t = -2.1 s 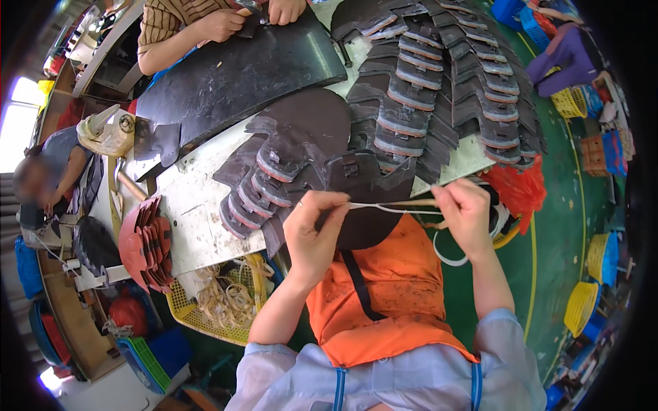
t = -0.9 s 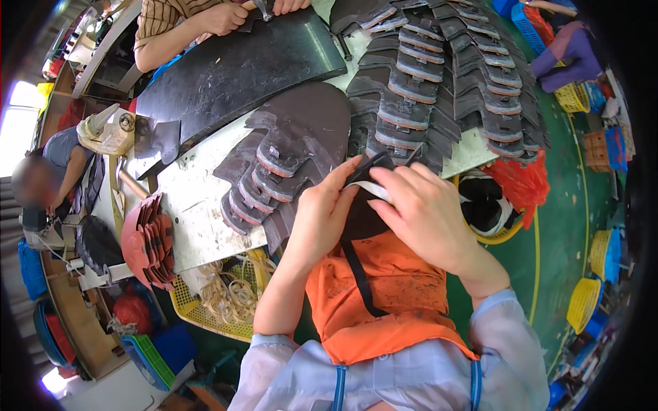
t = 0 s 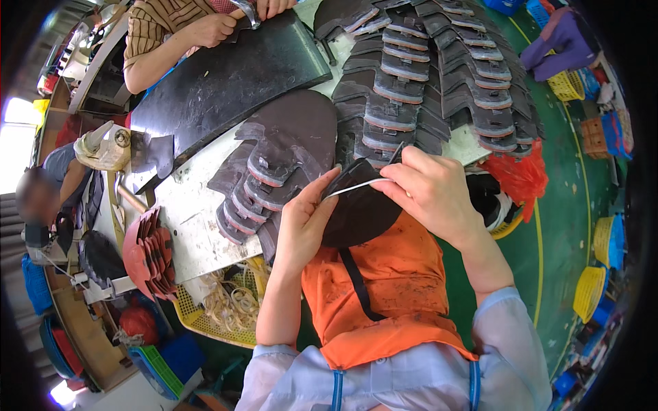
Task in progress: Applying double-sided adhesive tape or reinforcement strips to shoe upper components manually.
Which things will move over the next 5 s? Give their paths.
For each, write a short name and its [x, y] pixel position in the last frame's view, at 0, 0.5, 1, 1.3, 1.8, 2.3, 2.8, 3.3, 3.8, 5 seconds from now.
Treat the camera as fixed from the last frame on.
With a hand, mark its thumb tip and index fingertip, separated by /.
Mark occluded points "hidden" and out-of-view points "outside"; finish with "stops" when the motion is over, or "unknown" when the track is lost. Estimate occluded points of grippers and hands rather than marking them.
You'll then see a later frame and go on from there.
white double-sided tape strip: [362, 185] [388, 141] [378, 112] [385, 169] [393, 145] [403, 192] [437, 169] [417, 189] [419, 182] [398, 260]
brown shoe upper with red lining: [362, 208] [405, 204] [395, 193] [394, 200] [390, 201] [381, 195] [393, 219] [387, 236] [387, 245] [143, 250]
left hand: [334, 200]/[336, 173] [361, 222]/[383, 202] [382, 185]/[394, 160] [386, 192]/[393, 169] [375, 181]/[372, 158] [369, 172]/[358, 158] [354, 205]/[338, 162] [363, 236]/[356, 206] [359, 248]/[341, 209] [149, 241]/[145, 226]
right hand: [379, 185]/[396, 176] [390, 144]/[398, 147] [382, 127]/[381, 114] [391, 162]/[388, 154] [391, 176]/[387, 165] [391, 203]/[396, 185] [410, 211]/[411, 164] [392, 235]/[390, 181] [398, 208]/[389, 165] [394, 237]/[388, 220]

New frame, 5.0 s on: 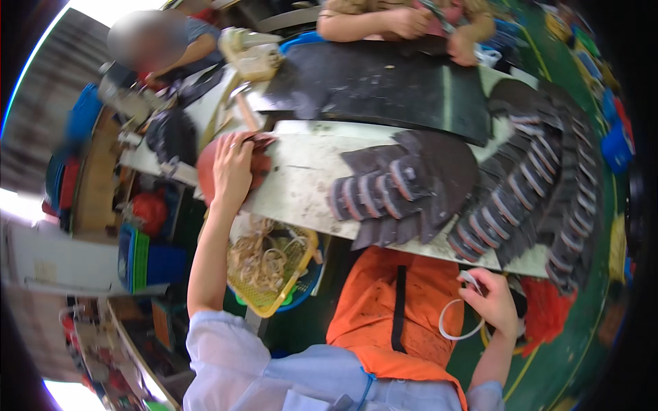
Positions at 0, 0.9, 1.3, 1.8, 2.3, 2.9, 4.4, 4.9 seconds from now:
white double-sided tape strip: [448, 311] [453, 288] [457, 300] [474, 287] [489, 308] [469, 226] [500, 218] [498, 202]
brown shoe upper with red lining: hidden [410, 105] [409, 91] [497, 187] [481, 231] [459, 254] [481, 261] [479, 265]
left hand: [248, 162]/[255, 147] [449, 160]/[443, 148] [405, 104]/[402, 102] [432, 158]/[438, 100] [456, 199]/[469, 164] [452, 226]/[467, 208] [457, 253]/[477, 247] [467, 251]/[489, 243]
right hand: [458, 292]/[460, 278] [476, 274]/[474, 273] [484, 275]/[481, 276] [515, 267]/[508, 273] [531, 276]/[522, 277] [468, 231]/[477, 235] [499, 223]/[504, 229] [495, 214]/[498, 202]

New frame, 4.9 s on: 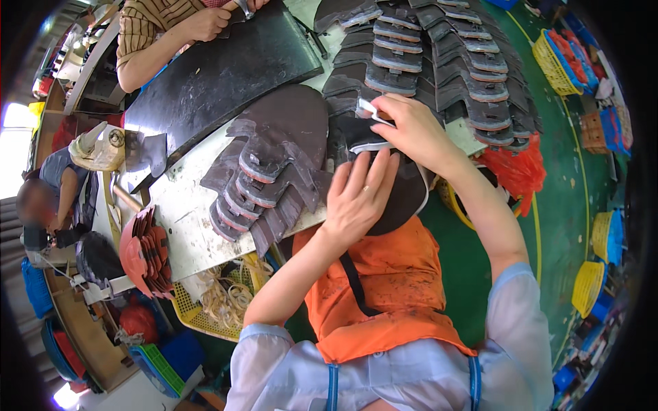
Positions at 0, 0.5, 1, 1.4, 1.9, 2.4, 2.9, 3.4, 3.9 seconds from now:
white double-sided tape strip: [372, 111] [380, 176] [429, 232] [417, 188] [424, 193] [423, 182] [397, 182] [422, 247] [392, 260]
brown shoe upper with red lining: [393, 190] [385, 197] [377, 189] [393, 219] [390, 239] [409, 266] [366, 258] [117, 273] [115, 265]
left hand: [374, 182]/[390, 160] [371, 189]/[378, 170] [356, 179]/[348, 158] [380, 208]/[379, 196] [366, 239]/[359, 203] [371, 257]/[361, 221] [344, 248]/[334, 209] [138, 300]/[138, 296] [218, 242]/[208, 224]
right hand: [378, 126]/[373, 111] [387, 173]/[381, 163] [408, 181]/[413, 166] [382, 231]/[405, 181] [398, 236]/[397, 183] [396, 228]/[395, 172] [378, 219]/[374, 166] [391, 187]/[391, 181] [366, 225]/[362, 212]

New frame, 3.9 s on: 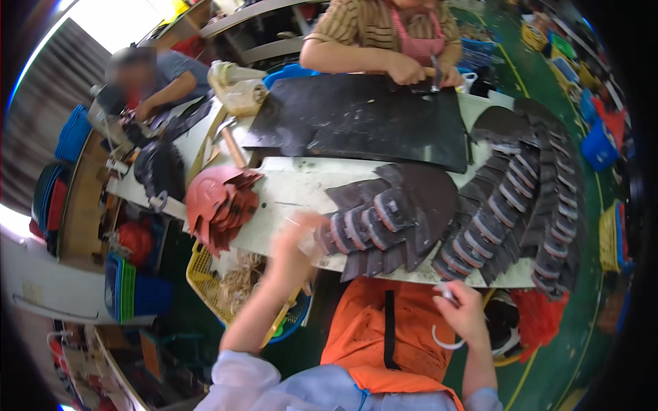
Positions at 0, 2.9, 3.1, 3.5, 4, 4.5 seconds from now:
white double-sided tape strip: [440, 334] [444, 215] [453, 231] [502, 275] [458, 298] [469, 292]
brown shoe upper with red lining: hidden [391, 149] [397, 171] [457, 287] [448, 277] [449, 275]
right hand: [437, 300]/[440, 289] [443, 144]/[438, 167] [458, 158]/[453, 182] [501, 254]/[502, 273] [462, 265]/[467, 266] [468, 257]/[476, 263]

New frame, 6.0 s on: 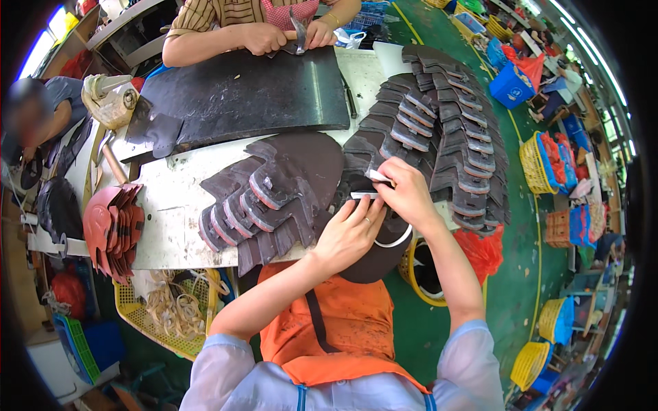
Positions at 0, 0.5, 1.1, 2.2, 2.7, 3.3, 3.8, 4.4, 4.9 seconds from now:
white double-sided tape strip: [396, 238] [381, 248] [400, 253] [402, 231] [375, 304] [372, 307] [373, 309] [344, 301] [352, 271]
brown shoe upper with red lining: [375, 245] [367, 253] [380, 262] [354, 302] [92, 226] [94, 213] [100, 214] [107, 220] [107, 220]
left hand: [370, 230]/[383, 209] [361, 231]/[365, 214] [380, 258]/[371, 251] [329, 278]/[341, 253] [104, 243]/[103, 243] [102, 229]/[105, 206] [93, 238]/[86, 214] [337, 283]/[335, 271] [324, 260]/[327, 240]
right hand: [381, 186]/[381, 176] [376, 221]/[374, 213] [369, 268]/[396, 236] [380, 249]/[389, 217] [358, 252]/[359, 250] [356, 257]/[357, 259] [359, 258]/[361, 261] [341, 286]/[341, 280] [353, 273]/[354, 266]

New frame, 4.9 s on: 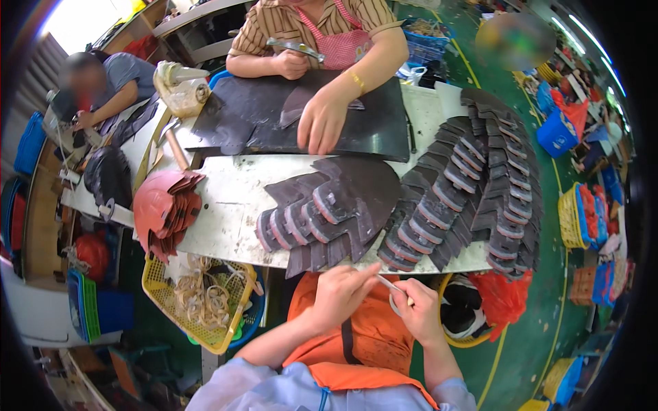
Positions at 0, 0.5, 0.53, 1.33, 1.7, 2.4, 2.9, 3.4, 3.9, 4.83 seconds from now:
white double-sided tape strip: [392, 290] [390, 309] [391, 309] [405, 310] [424, 288] [380, 262] [385, 260] [380, 272] [385, 253] [373, 277]
brown shoe upper with red lining: [306, 103] [306, 103] [306, 103] [327, 131] [361, 261] [364, 273] [369, 271] [375, 274] [373, 266] [361, 271]
left hand: [369, 277]/[376, 258] [377, 242]/[397, 224] [382, 243]/[401, 225] [294, 146]/[296, 133] [341, 249]/[353, 235] [366, 250]/[376, 230] [361, 252]/[372, 236] [362, 260]/[376, 247] [351, 254]/[369, 241] [344, 262]/[346, 245]
right hand: [392, 293]/[394, 286] [394, 297]/[396, 295] [394, 298]/[396, 296] [411, 294]/[410, 292] [433, 271]/[432, 270] [375, 251]/[382, 250] [387, 266]/[397, 253] [395, 241]/[402, 245] [375, 217]/[374, 200] [377, 265]/[376, 253]

